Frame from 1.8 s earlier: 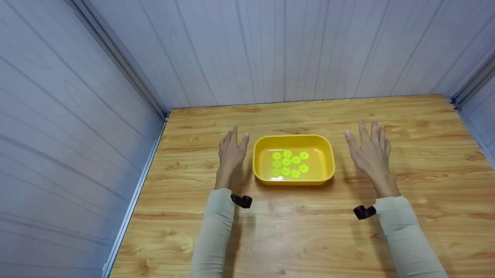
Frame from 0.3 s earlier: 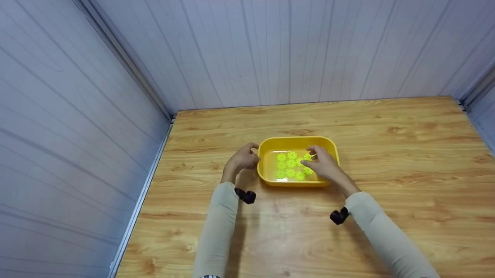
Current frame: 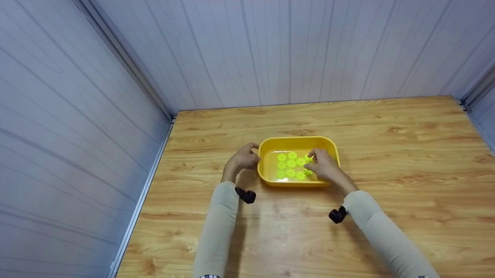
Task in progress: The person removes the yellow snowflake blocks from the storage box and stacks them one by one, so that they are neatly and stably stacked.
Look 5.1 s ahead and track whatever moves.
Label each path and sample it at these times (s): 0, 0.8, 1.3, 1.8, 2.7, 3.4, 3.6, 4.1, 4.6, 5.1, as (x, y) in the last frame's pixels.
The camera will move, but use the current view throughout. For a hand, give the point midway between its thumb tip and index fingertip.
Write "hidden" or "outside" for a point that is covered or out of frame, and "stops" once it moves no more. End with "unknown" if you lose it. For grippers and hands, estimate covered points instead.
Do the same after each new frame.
yellow snowflake block: (308, 171) (307, 169) (306, 164) (309, 153) (340, 148) (355, 158) (358, 161) (363, 163) stops
right hand: (304, 161) (308, 168) (306, 160) (312, 151) (342, 145) (357, 155) (360, 158) (368, 164) (367, 164) (362, 155)

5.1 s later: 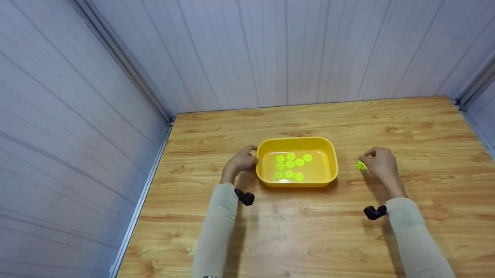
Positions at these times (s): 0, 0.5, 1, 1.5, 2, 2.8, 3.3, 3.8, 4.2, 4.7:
yellow snowflake block: (299, 177) (299, 177) (299, 177) (299, 177) (299, 177) (299, 177) (299, 177) (297, 175) (298, 167) (299, 160)
right hand: (360, 155) (343, 144) (321, 144) (305, 152) (298, 160) (297, 174) (295, 175) (297, 174) (295, 166) (300, 154)

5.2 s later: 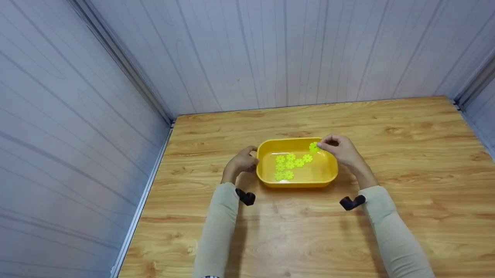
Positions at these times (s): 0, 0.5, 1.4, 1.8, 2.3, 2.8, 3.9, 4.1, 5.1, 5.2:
yellow snowflake block: (315, 147) (333, 145) (359, 158) (362, 162) stops
right hand: (316, 143) (336, 141) (361, 154) (364, 159) (365, 161) (364, 161) (364, 162) (364, 161) (350, 147) (346, 146)

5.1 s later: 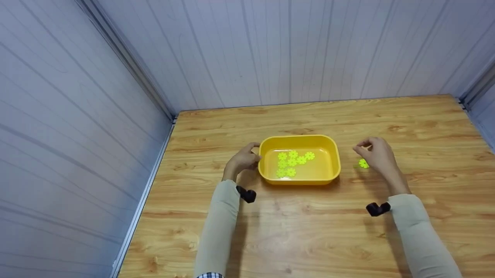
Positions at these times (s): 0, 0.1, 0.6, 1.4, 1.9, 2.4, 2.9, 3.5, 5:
yellow snowflake block: (291, 172) (291, 172) (291, 172) (291, 172) (291, 172) (291, 172) (291, 172) (291, 171) (322, 146)
right hand: (353, 145) (349, 144) (329, 144) (302, 152) (294, 159) (289, 170) (287, 172) (289, 168) (324, 142)

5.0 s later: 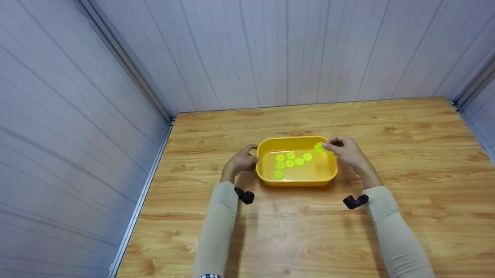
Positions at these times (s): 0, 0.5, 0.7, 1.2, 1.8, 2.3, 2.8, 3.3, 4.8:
yellow snowflake block: (319, 148) (336, 147) (343, 150) (354, 154) (360, 160) stops
right hand: (321, 144) (340, 144) (345, 146) (358, 151) (363, 156) stops

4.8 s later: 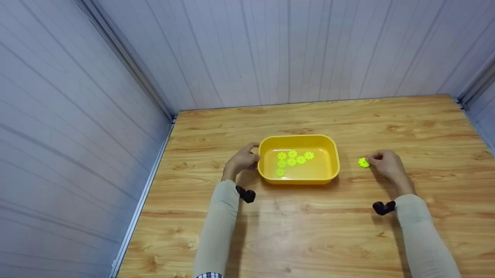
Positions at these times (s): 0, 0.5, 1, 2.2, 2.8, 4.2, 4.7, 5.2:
right hand: (365, 158) (367, 154) (364, 146) (320, 143) (299, 151) (277, 170) (278, 172) (280, 168)

